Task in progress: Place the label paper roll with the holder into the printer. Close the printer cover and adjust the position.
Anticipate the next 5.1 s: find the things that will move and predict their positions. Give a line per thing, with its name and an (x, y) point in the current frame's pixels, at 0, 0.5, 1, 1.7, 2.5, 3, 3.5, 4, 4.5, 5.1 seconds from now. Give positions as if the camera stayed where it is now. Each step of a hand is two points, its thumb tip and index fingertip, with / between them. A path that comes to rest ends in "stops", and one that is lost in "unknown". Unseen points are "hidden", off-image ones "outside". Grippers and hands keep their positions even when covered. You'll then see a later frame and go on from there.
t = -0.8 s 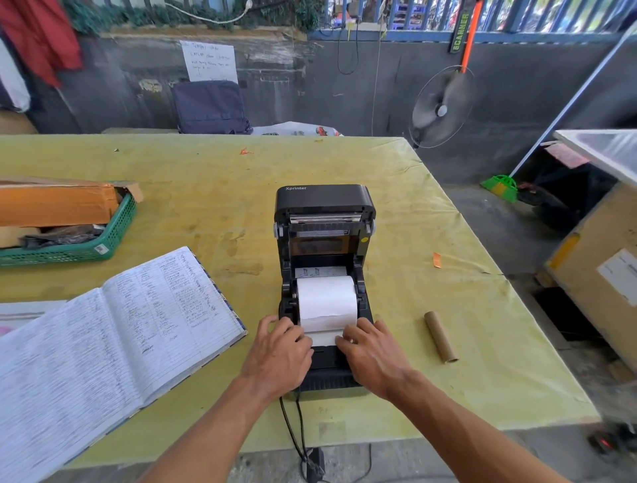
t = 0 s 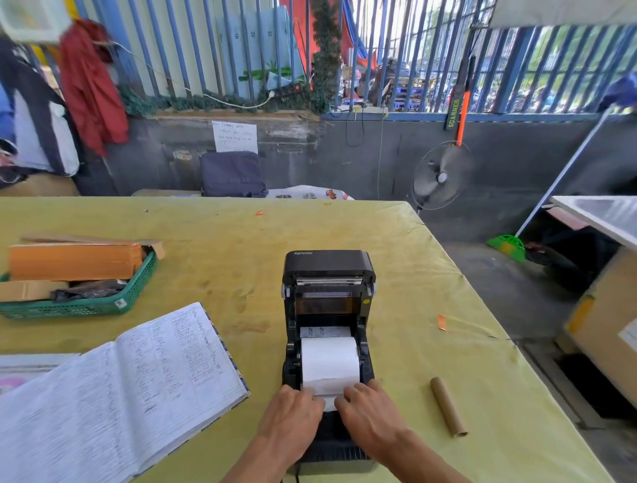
black label printer with hinged cover: (328, 347) (328, 347) (328, 347) (328, 347) (328, 347) (328, 347) (328, 347) (330, 346) (329, 347) (334, 387)
white label paper roll: (329, 364) (336, 374) (340, 393) (347, 418) (370, 441) (346, 414) (317, 430) outside stops
left hand: (294, 434)/(305, 437) (302, 432)/(309, 436) (293, 464)/(307, 467) (303, 482)/(325, 456) (322, 471)/(326, 425) (319, 453)/(316, 445) (324, 438)/(308, 451) (305, 266)/(288, 262) (309, 269)/(298, 281) (298, 373)/(297, 408)
right hand: (354, 431)/(353, 428) (350, 412)/(344, 410) (378, 480)/(365, 461) outside/(348, 444) (377, 476)/(355, 435) (355, 431)/(361, 430) (346, 442)/(348, 424) (369, 264)/(374, 277) (361, 275)/(370, 279) (365, 368)/(373, 389)

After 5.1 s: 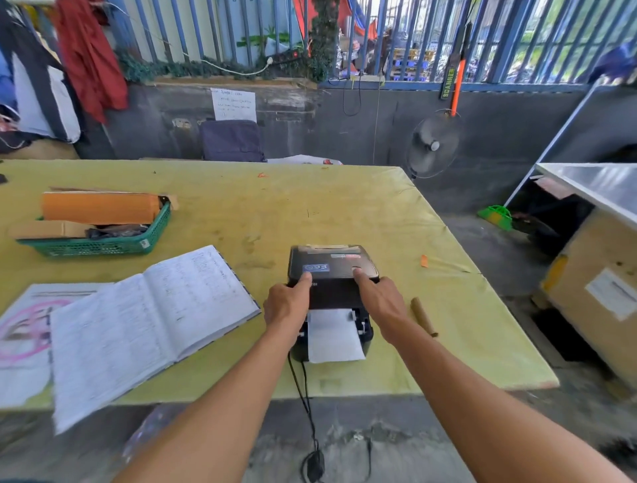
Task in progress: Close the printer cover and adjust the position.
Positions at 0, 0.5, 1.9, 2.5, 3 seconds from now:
left hand: (305, 271)/(304, 296) (297, 312)/(293, 336) (296, 318)/(293, 338) stops
right hand: (357, 269)/(363, 289) (367, 306)/(371, 324) (361, 313)/(369, 327) stops

